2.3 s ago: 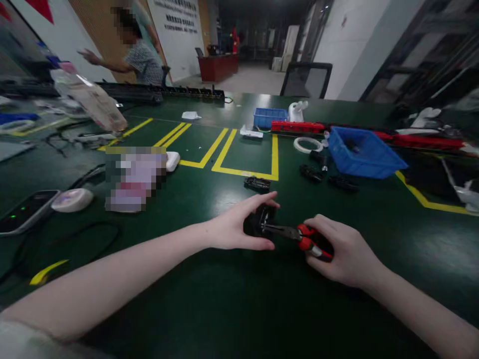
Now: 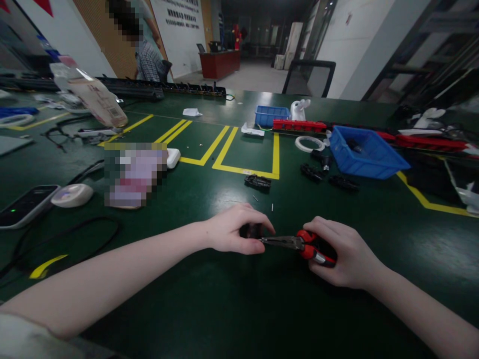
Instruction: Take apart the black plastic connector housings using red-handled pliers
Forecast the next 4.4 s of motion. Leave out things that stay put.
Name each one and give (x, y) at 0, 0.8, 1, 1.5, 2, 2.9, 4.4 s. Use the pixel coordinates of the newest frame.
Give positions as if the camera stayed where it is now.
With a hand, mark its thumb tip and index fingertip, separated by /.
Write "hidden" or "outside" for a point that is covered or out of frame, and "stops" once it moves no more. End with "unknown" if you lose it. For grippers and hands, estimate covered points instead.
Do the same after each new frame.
red-handled needle-nose pliers: (301, 244) (312, 234) (311, 232) (306, 231) (328, 210) (341, 204) (333, 215)
black plastic connector housing: (254, 231) (260, 217) (262, 221) (268, 226) (258, 210) (298, 200) (296, 189)
black plastic connector housing: (257, 182) (257, 182) (257, 182) (257, 182) (257, 182) (257, 182) (260, 195)
left hand: (273, 254)/(274, 239) (275, 245)/(276, 204) (274, 248)/(278, 205) (272, 258)/(285, 203) (272, 232)/(270, 193) (311, 218)/(302, 189) (253, 204)/(260, 191)
right hand: (311, 255)/(302, 237) (315, 245)/(311, 226) (313, 245)/(310, 227) (314, 246)/(307, 224) (320, 225)/(325, 204) (327, 217)/(335, 199) (322, 226)/(323, 211)

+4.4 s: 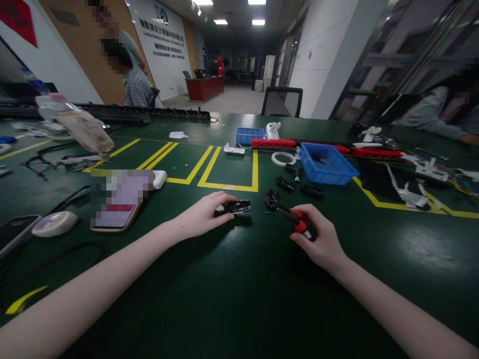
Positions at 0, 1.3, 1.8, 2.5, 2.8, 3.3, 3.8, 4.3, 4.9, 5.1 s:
red-handled needle-nose pliers: (296, 219) (270, 251) (277, 246) (276, 249) stops
black plastic connector housing: (237, 207) (229, 255) (240, 252) (241, 248) (241, 249) (241, 250) (243, 252) (242, 251) (241, 253) (240, 255)
left hand: (233, 216)/(239, 204) (234, 264)/(241, 249) (245, 267)/(254, 249) (253, 267)/(262, 241) (254, 268)/(262, 242) (254, 268)/(256, 245) (256, 272)/(258, 247) (256, 271)/(258, 249) (257, 272)/(255, 253) (258, 275)/(252, 259)
right hand: (288, 229)/(290, 216) (268, 258)/(271, 245) (278, 246)/(282, 239) (279, 246)/(280, 241) (275, 247)/(280, 245) (276, 245)/(279, 250) (280, 241)/(279, 247) (280, 237)/(279, 242) (284, 246)/(279, 234) (283, 245)/(279, 240)

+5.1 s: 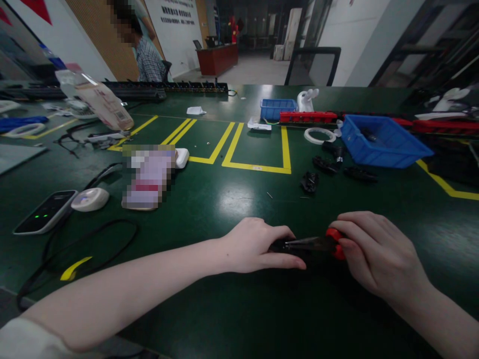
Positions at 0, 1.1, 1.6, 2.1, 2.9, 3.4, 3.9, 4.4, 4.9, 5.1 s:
left hand: (306, 270)/(292, 249) (298, 260)/(303, 228) (297, 261)/(304, 237) (298, 263)/(304, 244) (298, 261)/(305, 238) (300, 260)/(306, 237) (299, 262)/(306, 238) (298, 257)/(313, 233) stops
right hand: (340, 238)/(331, 232) (333, 232)/(325, 239) (337, 232)/(323, 231) (341, 233)/(327, 231) (337, 235)/(330, 239) (339, 230)/(330, 238) (337, 232)/(327, 236) (339, 232)/(329, 236) (344, 229)/(333, 234) (347, 228)/(336, 232)

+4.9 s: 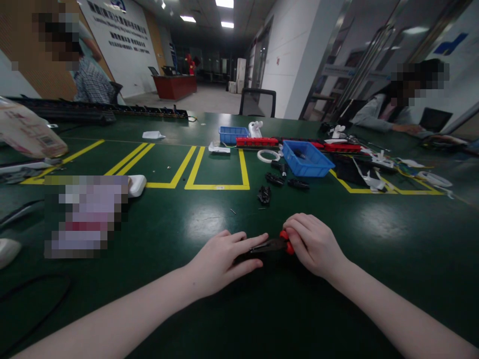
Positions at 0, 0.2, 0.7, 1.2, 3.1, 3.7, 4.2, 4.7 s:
red-handled needle-nose pliers: (281, 243) (283, 240) (283, 242) (286, 229) (285, 224) stops
black plastic connector housing: (249, 253) (248, 254) (248, 252) (243, 244) (244, 244) (243, 242) (246, 253) (242, 250)
left hand: (259, 262)/(269, 235) (259, 263)/(269, 235) (259, 268)/(262, 238) (251, 254)/(254, 231) (252, 254)/(255, 231) (255, 258)/(253, 232) (259, 280)/(259, 242) (259, 274)/(257, 241)
right hand: (288, 229)/(283, 235) (290, 227)/(285, 233) (289, 231)/(287, 231) (288, 221)/(289, 223) (327, 268)/(322, 252) (311, 243)/(308, 241) (276, 252)/(272, 259) (255, 248)/(254, 255)

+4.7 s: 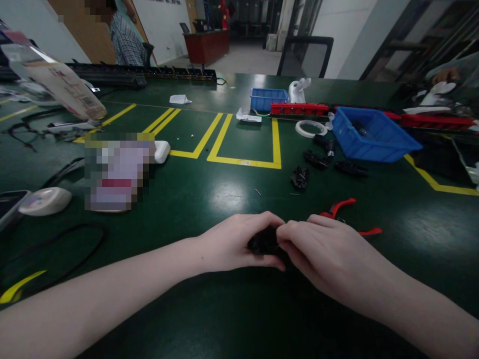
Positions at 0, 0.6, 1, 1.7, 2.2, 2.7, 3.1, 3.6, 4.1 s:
red-handled needle-nose pliers: (331, 217) (331, 217) (331, 217) (331, 217) (331, 217) (331, 217) (329, 226) (343, 222) (323, 241)
black plastic connector housing: (265, 241) (263, 239) (263, 240) (264, 238) (264, 239) (265, 224) (266, 218) (263, 227) (265, 234)
left hand: (283, 274)/(285, 234) (284, 274)/(286, 231) (283, 274)/(285, 232) (284, 269)/(286, 230) (282, 272)/(286, 232) (283, 253)/(279, 216) (279, 237)/(276, 210) (280, 244)/(276, 221) (280, 256)/(279, 227)
right hand: (283, 246)/(281, 253) (284, 237)/(279, 245) (283, 244)/(276, 247) (285, 245)/(276, 248) (283, 247)/(274, 250) (315, 230)/(301, 212) (337, 236)/(335, 195) (347, 232)/(354, 205) (327, 254)/(336, 224)

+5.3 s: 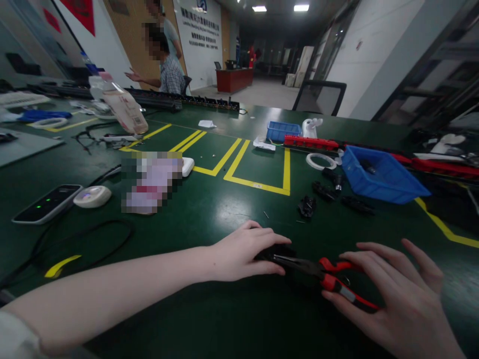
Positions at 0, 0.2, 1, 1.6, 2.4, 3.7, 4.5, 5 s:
left hand: (286, 278)/(296, 245) (288, 283)/(296, 255) (289, 289)/(296, 258) stops
right hand: (330, 288)/(344, 261) (329, 289)/(343, 263) (333, 285)/(340, 255) (329, 288)/(337, 260) (326, 295)/(333, 266) stops

